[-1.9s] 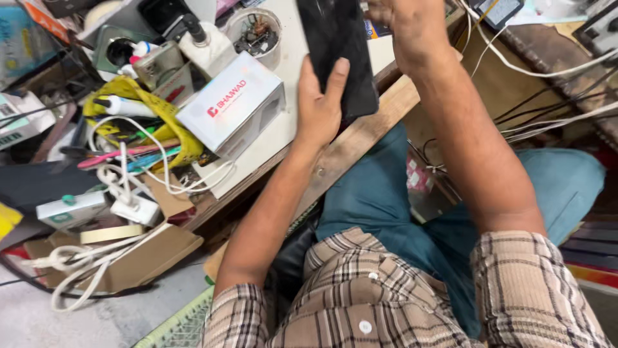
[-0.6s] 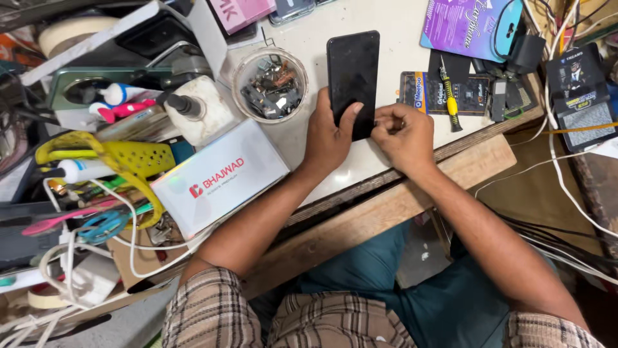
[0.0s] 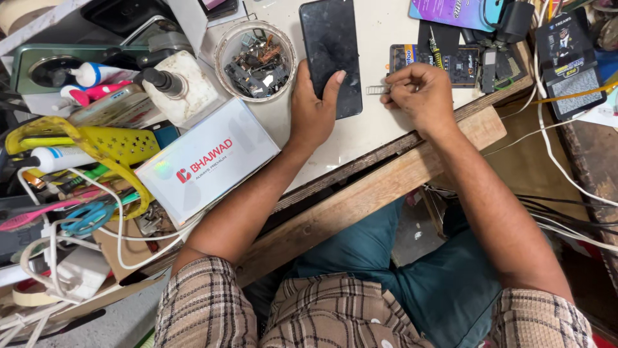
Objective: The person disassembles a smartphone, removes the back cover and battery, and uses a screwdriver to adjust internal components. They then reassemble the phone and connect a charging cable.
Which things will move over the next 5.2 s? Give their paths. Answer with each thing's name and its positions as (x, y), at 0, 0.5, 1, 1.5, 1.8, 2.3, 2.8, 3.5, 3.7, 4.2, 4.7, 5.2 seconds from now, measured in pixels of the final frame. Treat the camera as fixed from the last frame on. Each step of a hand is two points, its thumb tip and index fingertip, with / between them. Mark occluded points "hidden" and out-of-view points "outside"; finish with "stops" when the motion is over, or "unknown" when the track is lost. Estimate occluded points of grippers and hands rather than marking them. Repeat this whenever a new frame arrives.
black smartphone: (331, 58) (331, 63) (334, 62) (336, 67) (334, 66) stops
left hand: (342, 73)/(330, 62) (351, 85)/(333, 60) (370, 102)/(324, 50) (367, 100)/(332, 54) (368, 101)/(330, 54) (372, 102)/(323, 56) (371, 102)/(322, 60) (369, 100)/(323, 60) (369, 101)/(322, 61) (369, 100)/(321, 62) (370, 101)/(324, 64) (372, 103)/(328, 63)
right hand: (392, 84)/(386, 82) (380, 103)/(370, 93) (374, 126)/(367, 104) (376, 117)/(369, 106) stops

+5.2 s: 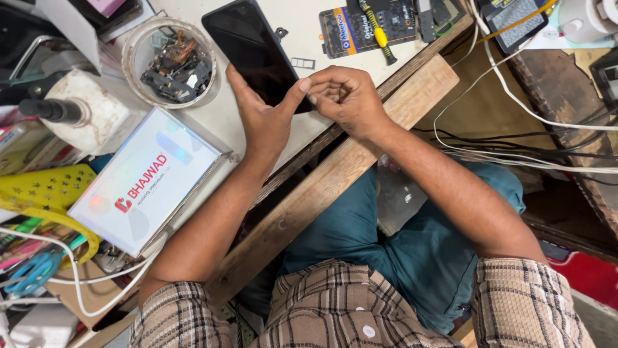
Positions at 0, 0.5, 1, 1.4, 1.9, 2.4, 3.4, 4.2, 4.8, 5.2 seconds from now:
black smartphone: (254, 54) (261, 55) (270, 60) (285, 64) (296, 63) (310, 67) (338, 90) (286, 62) (281, 55) (276, 59)
left hand: (305, 83)/(250, 48) (309, 84)/(250, 48) (309, 86)/(265, 50) (328, 107)/(278, 53) (335, 112)/(284, 55) (330, 115)/(286, 49) (311, 102)/(316, 57) (303, 80)/(233, 30) (311, 83)/(222, 30) (314, 88)/(215, 30)
right hand: (314, 98)/(306, 86) (318, 98)/(307, 81) (313, 87)/(306, 75) (320, 69)/(308, 47) (328, 51)/(317, 26) (353, 30)/(343, 19) (362, 103)/(350, 68) (341, 111)/(323, 74) (341, 100)/(328, 76) (338, 97)/(326, 72)

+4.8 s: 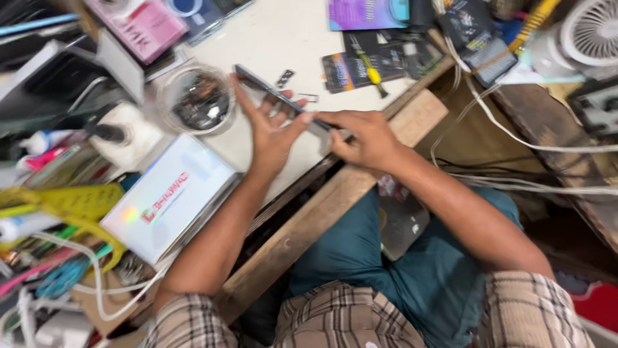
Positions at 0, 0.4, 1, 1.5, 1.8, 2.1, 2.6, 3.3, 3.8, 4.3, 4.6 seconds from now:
black smartphone: (280, 100) (276, 103) (278, 108) (279, 110) (279, 111) (282, 113) (282, 115) (292, 113) stops
dark plastic phone back frame: hidden hidden (283, 101) (282, 108) (281, 109) (285, 111) (285, 113) (299, 110) (293, 110) (296, 107) (300, 108)
left hand: (307, 121)/(233, 83) (309, 125)/(227, 84) (310, 129)/(230, 83) (304, 133)/(239, 79) (301, 142)/(283, 81) (295, 148)/(294, 91) (295, 140)/(294, 96) (300, 125)/(276, 81) (321, 137)/(273, 85) (316, 128)/(267, 85) (314, 128)/(268, 88)
right hand: (333, 134)/(320, 115) (330, 131)/(318, 112) (330, 131)/(316, 110) (325, 144)/(305, 119) (322, 148)/(312, 134) (325, 152)/(314, 140) (325, 150)/(316, 140) (323, 144)/(314, 122) (311, 122)/(300, 104) (317, 124)/(310, 107) (320, 117)/(318, 105)

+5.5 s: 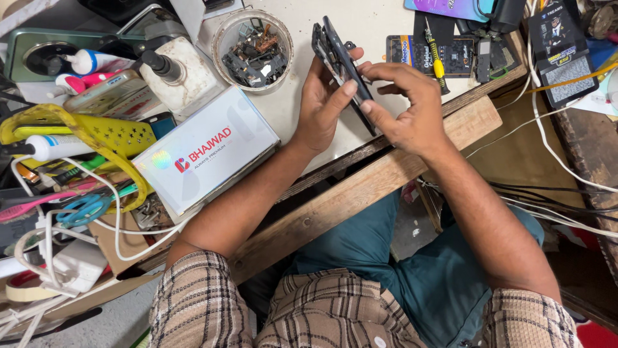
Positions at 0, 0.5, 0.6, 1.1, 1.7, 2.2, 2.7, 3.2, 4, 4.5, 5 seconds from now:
black smartphone: (338, 75) (338, 83) (337, 84) (340, 82) (347, 87) (354, 95) (351, 90) (344, 87) (367, 101) (368, 102) (372, 103)
dark plastic phone back frame: (351, 73) (356, 71) (359, 69) (401, 55) (423, 47) (403, 53) (396, 68) (390, 66) (385, 63) stops
black and orange flex cable: hidden (356, 86) (355, 86) (357, 93) (362, 101) (366, 107) (364, 103) (359, 100) (375, 116) stops
left hand: (352, 86)/(344, 47) (320, 75)/(359, 51) (318, 74)/(358, 53) (297, 72)/(357, 51) (304, 78)/(371, 67) (311, 84)/(380, 79) (308, 79)/(374, 75) (299, 72)/(367, 69) (334, 102)/(383, 95) (361, 100)/(380, 104) (362, 98)/(381, 106)
right hand: (364, 102)/(367, 70) (361, 109)/(363, 80) (368, 106)/(371, 80) (427, 60)/(428, 56) (440, 52)/(440, 45) (423, 55)/(422, 49) (417, 67)/(417, 55) (423, 70)/(420, 61) (385, 91)/(391, 83) (385, 93)/(394, 89) (387, 92)/(397, 89)

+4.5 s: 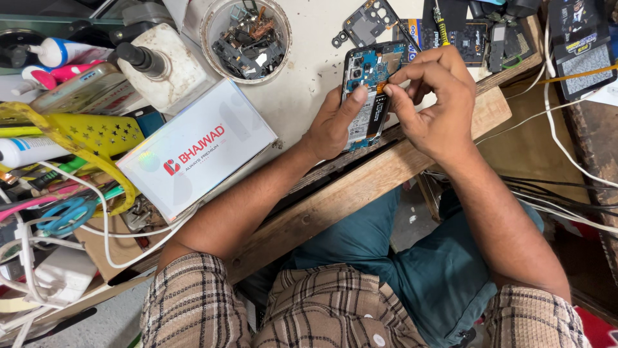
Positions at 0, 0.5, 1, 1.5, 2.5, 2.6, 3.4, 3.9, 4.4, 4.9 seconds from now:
black smartphone: (370, 95) (374, 96) (364, 93) (372, 96) (349, 83) (348, 83) (349, 81) (353, 87) stops
black and orange flex cable: (378, 112) (380, 115) (376, 118) (381, 109) (378, 139) (378, 137) (379, 140) (381, 161) (375, 177) (371, 172)
left hand: (362, 93)/(382, 96) (364, 91)/(383, 99) (349, 76)/(380, 82) (358, 84)/(392, 86) (326, 60)/(370, 60) (326, 59)/(369, 57) (317, 63)/(371, 56) (305, 67)/(374, 68) stops
right hand: (388, 86)/(399, 82) (391, 85)/(402, 82) (389, 120)/(401, 115) (379, 120)/(399, 74) (383, 130)/(385, 137) (384, 129)/(386, 136) (386, 140)/(394, 137) (390, 168)/(378, 156) (357, 136)/(357, 127) (357, 141)/(355, 132)

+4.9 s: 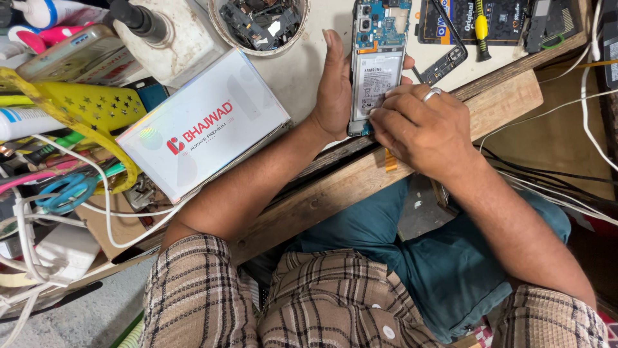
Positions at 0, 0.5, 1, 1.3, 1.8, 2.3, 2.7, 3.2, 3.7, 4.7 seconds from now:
black smartphone: (378, 66) (382, 66) (388, 75) (390, 75) (390, 77) (390, 78) (383, 71) (377, 69) (388, 75) (399, 73)
black and orange flex cable: (390, 159) hidden hidden hidden hidden hidden (399, 99) (392, 85) (403, 88) (414, 89)
left hand: (323, 37)/(399, 47) (333, 42)/(406, 54) (393, 91)/(417, 71) (392, 94)/(416, 71) (390, 96)/(415, 69) (390, 91)/(416, 72) (354, 44)/(414, 54) (354, 46)/(404, 50) (398, 88)/(410, 67) (408, 75)/(408, 57)
right hand: (376, 124)/(376, 114) (382, 127)/(381, 119) (387, 136)/(383, 125) (388, 136)/(383, 125) (388, 136)/(382, 125) (387, 137)/(380, 124) (436, 86)/(438, 84) (426, 90)/(428, 78) (412, 91)/(424, 67) (432, 91)/(444, 50)

